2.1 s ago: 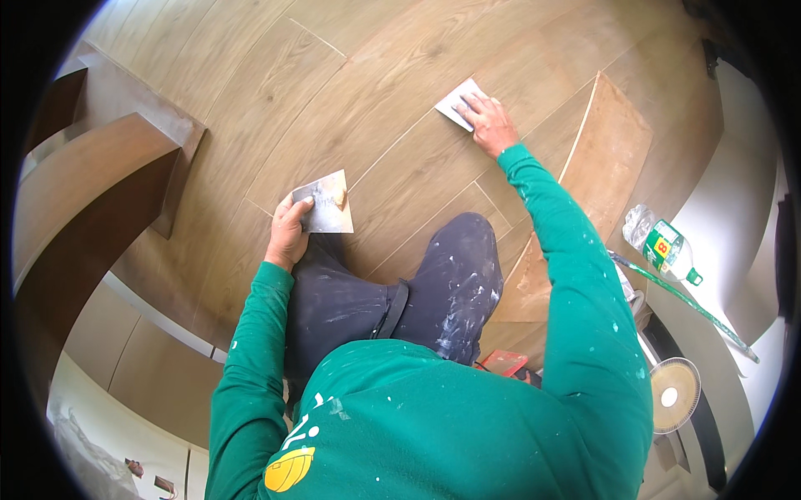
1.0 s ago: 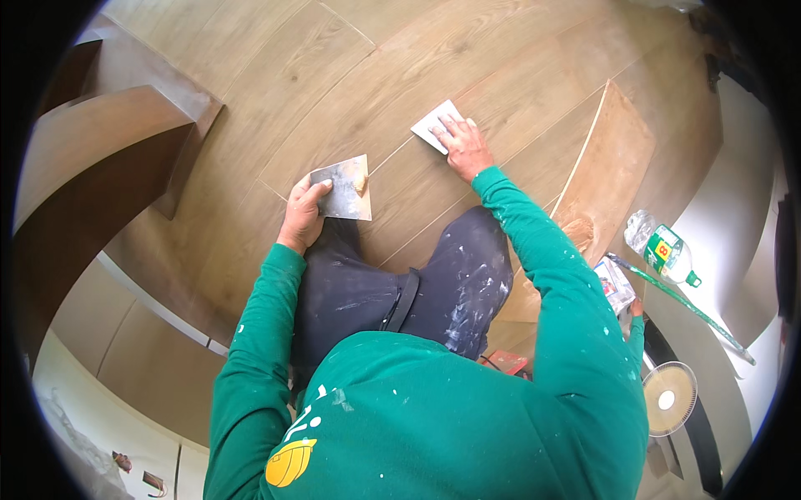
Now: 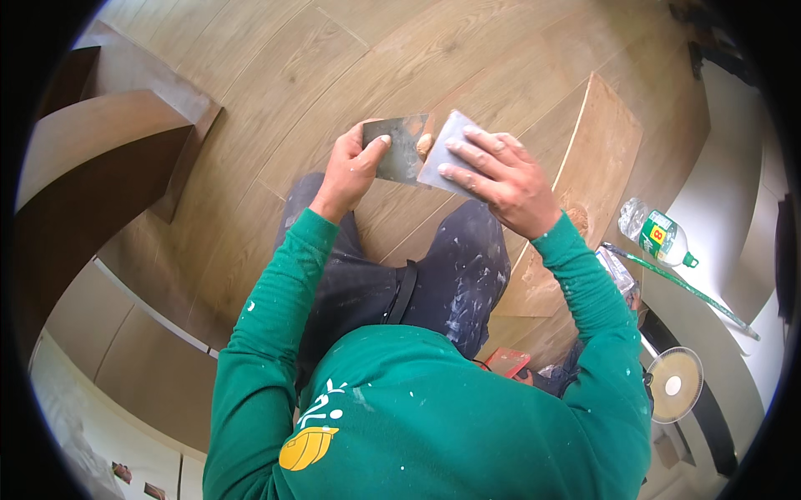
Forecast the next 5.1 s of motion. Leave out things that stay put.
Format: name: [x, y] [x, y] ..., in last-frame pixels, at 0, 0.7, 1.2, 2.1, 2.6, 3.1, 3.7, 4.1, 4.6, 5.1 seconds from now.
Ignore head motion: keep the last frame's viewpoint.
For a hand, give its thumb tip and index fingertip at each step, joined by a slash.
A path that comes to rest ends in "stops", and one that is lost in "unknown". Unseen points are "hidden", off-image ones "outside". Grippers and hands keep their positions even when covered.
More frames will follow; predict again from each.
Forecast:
flat metal putty scraper: [398, 147] [338, 173] [341, 174] [339, 175] [357, 151] [470, 190] [540, 144] [487, 136] stops
flat metal putty scraper: [456, 155] [483, 67] [479, 73] [456, 87] [429, 171] [548, 231] [577, 181] [576, 107] [568, 93] [562, 108]
left hand: [386, 138]/[393, 130] [321, 170]/[329, 161] [325, 169]/[331, 160] [322, 172]/[329, 164] [341, 164]/[347, 147] [460, 174]/[470, 165] [540, 129]/[537, 128] [489, 117]/[485, 124] stops
right hand: [479, 179]/[450, 166] [492, 79]/[488, 69] [485, 83]/[484, 77] [460, 93]/[460, 93] [435, 177]/[424, 168] [537, 245]/[559, 217] [579, 204]/[569, 184] [585, 123]/[576, 105] [577, 108]/[566, 95] [571, 121]/[559, 105]

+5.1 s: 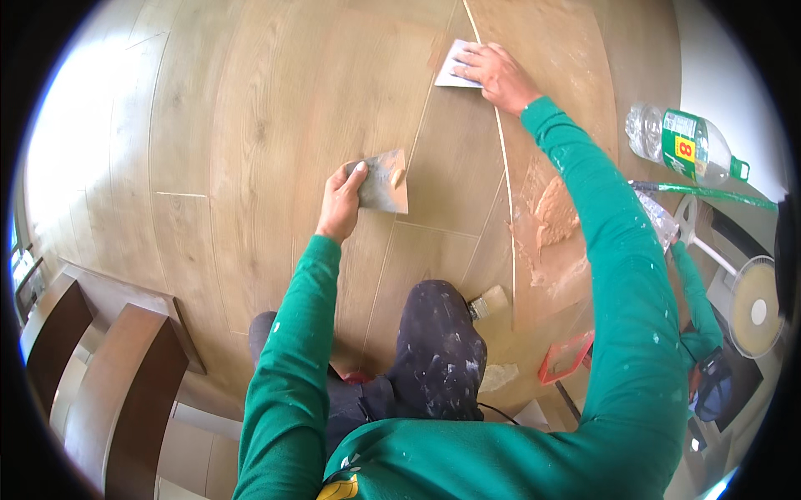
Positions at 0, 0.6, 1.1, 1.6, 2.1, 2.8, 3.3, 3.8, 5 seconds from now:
flat metal putty scraper: [379, 182] [280, 341] [280, 336] [279, 335] [278, 336] [278, 338] [279, 342] [278, 340] [274, 319]
flat metal putty scraper: [461, 65] [452, 96] [450, 140] [428, 163] [432, 184] [460, 28] [435, 103] [441, 83] [398, 213]
left hand: [365, 166]/[374, 169] [260, 331]/[270, 326] [262, 325]/[268, 322] [262, 325]/[268, 324] [261, 328]/[267, 325] [259, 327]/[265, 323] [259, 331]/[267, 326] [259, 330]/[266, 325] [258, 318]/[262, 307]
right hand: [484, 73]/[455, 65] [477, 109]/[446, 99] [469, 152]/[440, 142] [451, 177]/[422, 168] [451, 197]/[426, 187] [469, 43]/[460, 23] [459, 112]/[440, 90] [461, 97]/[444, 76] [402, 218]/[398, 212]

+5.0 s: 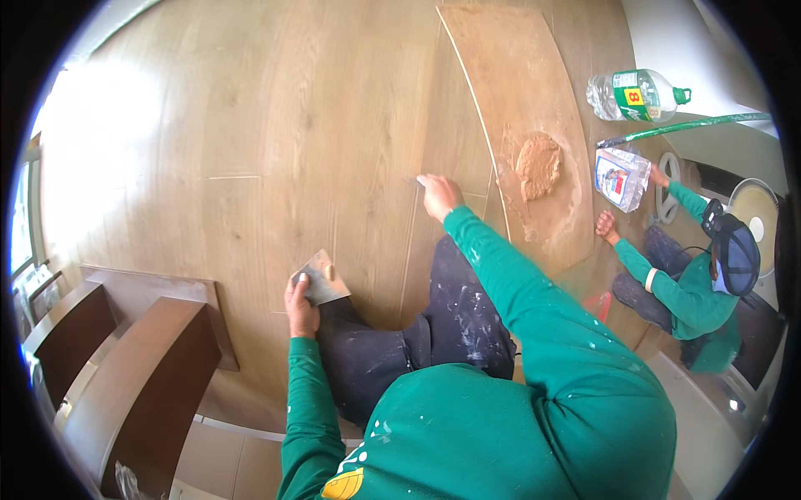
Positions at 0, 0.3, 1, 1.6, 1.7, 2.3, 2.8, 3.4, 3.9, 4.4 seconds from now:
flat metal putty scraper: [320, 278] [339, 233] [347, 350] [342, 335] [291, 304] [230, 253] stops
flat metal putty scraper: [422, 181] [421, 213] [390, 372] [384, 332] [363, 293] [264, 178] [271, 185] [277, 213] [272, 243] [274, 260]
left hand: [305, 276]/[308, 268] [337, 255]/[330, 238] [329, 364]/[333, 340] [326, 352]/[333, 342] [288, 324]/[285, 313] [247, 265]/[232, 249] stops
right hand: [426, 183]/[421, 182] [436, 213]/[420, 205] [420, 369]/[387, 386] [392, 323]/[372, 319] [376, 282]/[357, 278] [276, 178]/[265, 177] [285, 178]/[267, 181] [287, 214]/[275, 212] [287, 242]/[271, 242] [290, 262]/[272, 258]

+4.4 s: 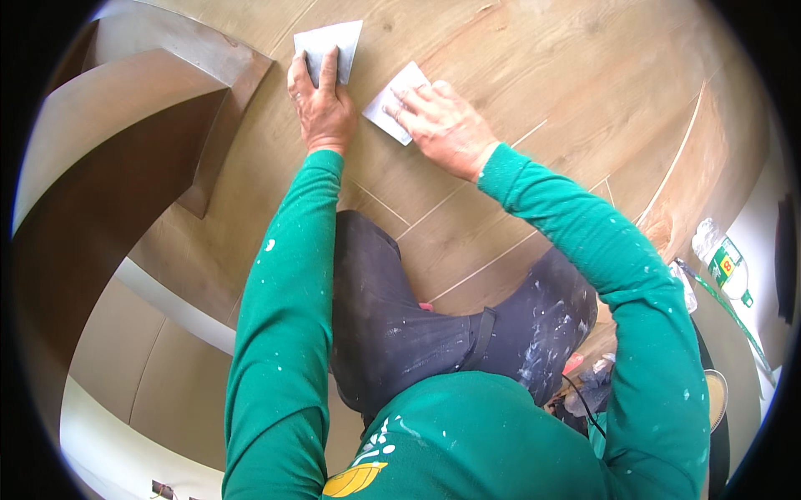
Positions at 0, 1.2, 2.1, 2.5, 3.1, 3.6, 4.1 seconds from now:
flat metal putty scraper: [328, 52] [335, 50] [335, 50] [335, 54] [339, 50] [291, 75] [376, 174]
flat metal putty scraper: [397, 102] [509, 15] [507, 8] [482, 22] [489, 11] [364, 110] [431, 165]
left hand: [333, 84]/[337, 47] [336, 88]/[342, 46] [337, 85]/[341, 44] [336, 89]/[340, 49] [339, 84]/[344, 43] [298, 102]/[287, 76] [346, 180]/[364, 167]
right hand: [421, 123]/[396, 98] [522, 27]/[519, 20] [527, 25]/[511, 5] [515, 36]/[491, 16] [502, 17]/[498, 17] [365, 129]/[373, 110] [458, 198]/[424, 161]

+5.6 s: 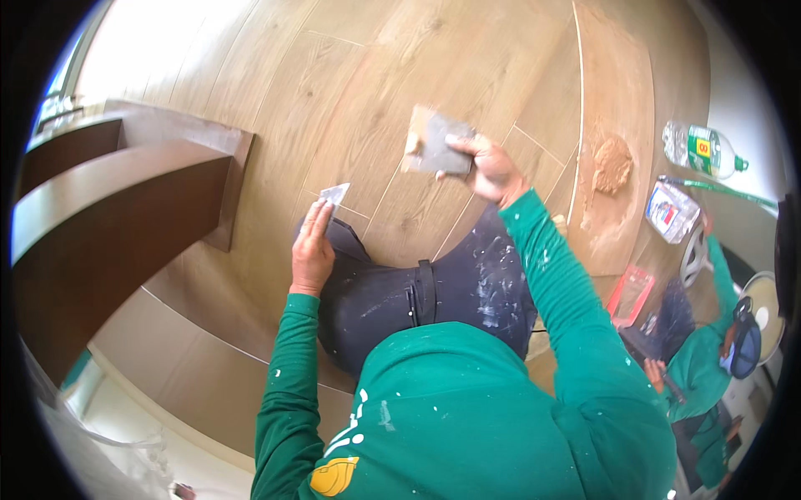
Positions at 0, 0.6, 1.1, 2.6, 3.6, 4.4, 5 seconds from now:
flat metal putty scraper: [437, 142] [432, 119] [427, 118] [388, 199] [438, 85] [421, 108] [374, 207]
right hand: [452, 136]/[435, 131] [444, 125]/[434, 120] [441, 124]/[426, 114] [405, 209]/[389, 196] [447, 91]/[448, 90] [432, 113]/[433, 111] [379, 216]/[380, 208]

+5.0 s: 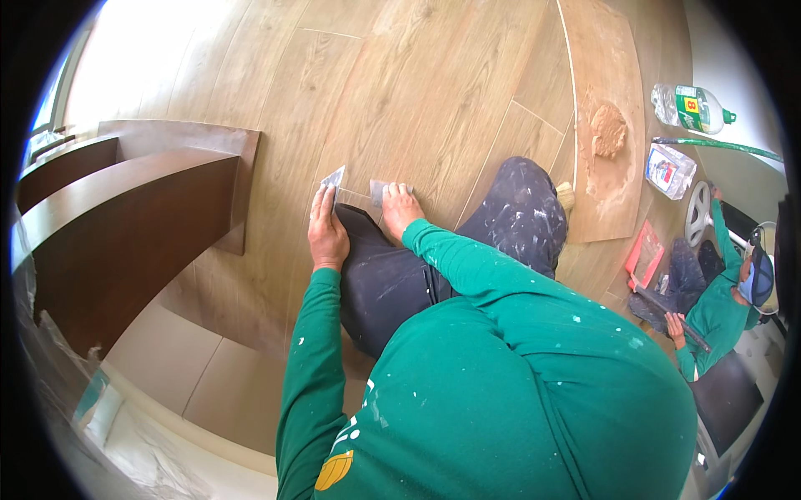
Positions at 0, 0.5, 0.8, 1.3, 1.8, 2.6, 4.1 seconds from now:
flat metal putty scraper: [333, 180] [331, 181] [326, 179] [354, 171] [508, 225] [529, 282] [502, 185]
flat metal putty scraper: [382, 192] [398, 152] [375, 195] [466, 167] [570, 225] [582, 274] [590, 244]
left hand: [331, 210]/[331, 186] [329, 209]/[329, 186] [323, 209]/[323, 185] [338, 178]/[342, 165] [497, 252]/[492, 211] [518, 304]/[527, 280] [499, 176]/[487, 174]
right hand: [388, 201]/[388, 193] [405, 161]/[407, 156] [386, 207]/[386, 199] [470, 192]/[460, 153] [556, 245]/[574, 208] [567, 287]/[591, 273] [595, 248]/[589, 244]

